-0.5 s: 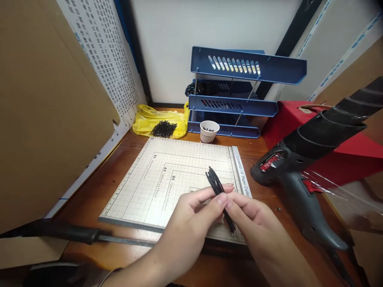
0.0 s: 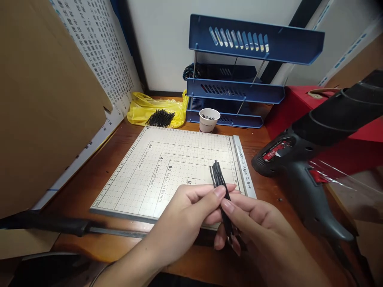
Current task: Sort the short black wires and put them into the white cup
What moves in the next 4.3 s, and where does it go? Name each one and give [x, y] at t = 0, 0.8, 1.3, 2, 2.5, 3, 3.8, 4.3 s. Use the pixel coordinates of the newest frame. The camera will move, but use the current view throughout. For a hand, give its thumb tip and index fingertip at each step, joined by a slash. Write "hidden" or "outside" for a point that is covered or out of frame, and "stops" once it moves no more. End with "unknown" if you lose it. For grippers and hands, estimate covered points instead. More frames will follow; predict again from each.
left hand: [229, 186]/[246, 207] [214, 171]/[214, 193] [213, 174]/[220, 194] [211, 170]/[215, 192] [216, 177]/[216, 191] [215, 169]/[214, 183] [217, 174]/[213, 190] [215, 174]/[216, 189]
right hand: [215, 198]/[206, 224] [215, 198]/[212, 231] [218, 199]/[217, 239] [220, 200]/[217, 227] [218, 195]/[207, 214] [220, 196]/[228, 240] [216, 196]/[225, 244] [216, 194]/[229, 246]

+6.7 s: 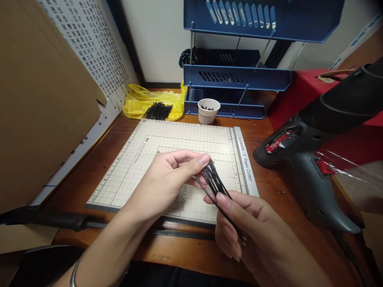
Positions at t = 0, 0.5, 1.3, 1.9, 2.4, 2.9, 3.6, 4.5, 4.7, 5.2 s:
bundle of black wires: [220, 192] [218, 192] [217, 196] [216, 198] [215, 197] [215, 197] [216, 195] [224, 186] stops
left hand: [214, 157]/[215, 171] [215, 154]/[214, 174] [223, 167]/[215, 180] [218, 168]/[213, 182] [216, 164]/[205, 185] [226, 162]/[209, 190] [219, 155]/[210, 183] [191, 150]/[178, 166] [196, 142]/[193, 166] [208, 155]/[203, 175]
right hand: [213, 191]/[220, 237] [213, 191]/[209, 227] [206, 194]/[219, 247] [207, 196]/[222, 250] [207, 194]/[220, 246] [208, 193]/[225, 251] [206, 193]/[224, 251] [219, 186]/[226, 231] [220, 185]/[225, 229] [213, 187]/[219, 229]

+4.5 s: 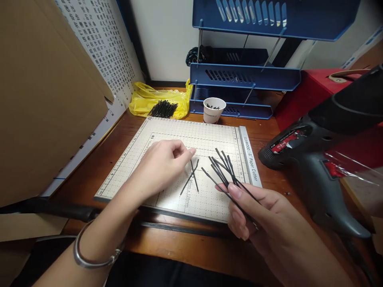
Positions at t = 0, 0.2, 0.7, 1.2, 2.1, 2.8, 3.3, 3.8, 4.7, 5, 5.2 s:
bundle of black wires: [230, 183] [230, 183] [230, 185] [230, 184] [234, 177] [227, 182] [211, 152] [242, 90] [236, 93] stops
left hand: [196, 148]/[184, 163] [203, 139]/[198, 163] [215, 153]/[209, 172] [213, 160]/[213, 167] [213, 159]/[210, 173] [214, 152]/[204, 175] [204, 118]/[210, 136] unknown
right hand: [225, 183]/[232, 228] [226, 182]/[231, 226] [220, 183]/[224, 225] [223, 181]/[225, 224] [228, 176]/[220, 197] [219, 180]/[213, 213] [209, 149]/[200, 167] [240, 95]/[234, 110] [231, 99]/[221, 105] [231, 100]/[222, 105] [231, 101]/[224, 107]

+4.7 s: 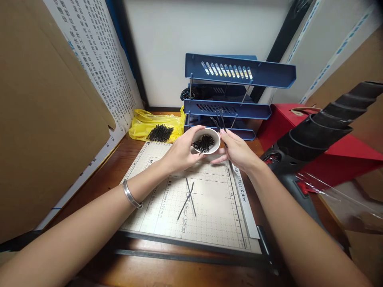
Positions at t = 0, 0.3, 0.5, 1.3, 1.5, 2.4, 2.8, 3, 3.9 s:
bundle of black wires: [223, 125] [222, 125] [223, 126] [222, 125] [224, 126] [213, 132] [217, 121] [209, 119] hidden
white paper cup: [206, 143] [206, 142] [205, 141] [209, 139] [211, 135] [200, 134] stops
small bunch of black wires: hidden hidden hidden hidden hidden [192, 127] [195, 126] [186, 125] [143, 161]
single black wire: hidden hidden hidden hidden hidden hidden hidden [164, 151] [158, 157]
left hand: [207, 153]/[209, 129] [210, 156]/[209, 127] [206, 143]/[203, 128] [205, 142]/[203, 140] [205, 134]/[202, 131] [191, 126]/[190, 130] [193, 127]/[193, 129] [185, 127]/[184, 128] [144, 169]/[148, 173]
right hand: [219, 130]/[212, 133] [219, 130]/[212, 134] [219, 131]/[214, 136] [219, 130]/[215, 137] [221, 129]/[215, 133] [205, 129]/[200, 134] [207, 121]/[210, 124] [207, 124]/[211, 126] [171, 158]/[169, 153]

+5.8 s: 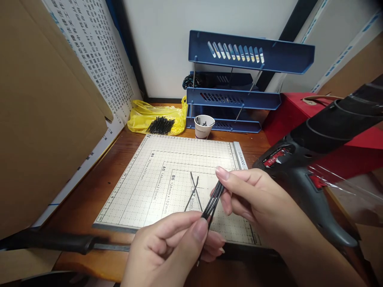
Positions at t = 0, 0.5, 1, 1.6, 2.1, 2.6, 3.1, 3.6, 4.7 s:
single black wire: [192, 194] [192, 194] [192, 194] [192, 194] [205, 187] [236, 205] [220, 211] stops
single black wire: [196, 191] [196, 191] [196, 191] [196, 191] [203, 190] [240, 207] [234, 215] stops
small bunch of black wires: [212, 203] [212, 208] [207, 186] [206, 120] [205, 119] [205, 121] hidden hidden hidden
right hand: [213, 166]/[221, 213] [206, 174]/[232, 213] [193, 182]/[203, 213] [205, 122]/[211, 119] [198, 115]/[207, 111] [207, 117]/[213, 116] [200, 122]/[205, 122] [233, 211]/[230, 218] [237, 173]/[241, 183]

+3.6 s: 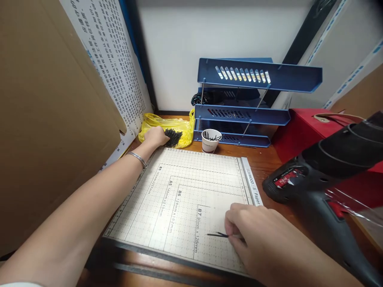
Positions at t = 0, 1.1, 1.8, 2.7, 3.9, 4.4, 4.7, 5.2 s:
small bunch of black wires: hidden hidden [245, 208] [246, 215] [245, 217] [248, 218] [249, 219] [245, 215]
right hand: [242, 235]/[238, 244] [245, 195]/[250, 205] [248, 192]/[245, 195] [258, 216]/[258, 219] [250, 222]/[248, 222] [264, 219]/[256, 218] [265, 227]/[261, 223] outside

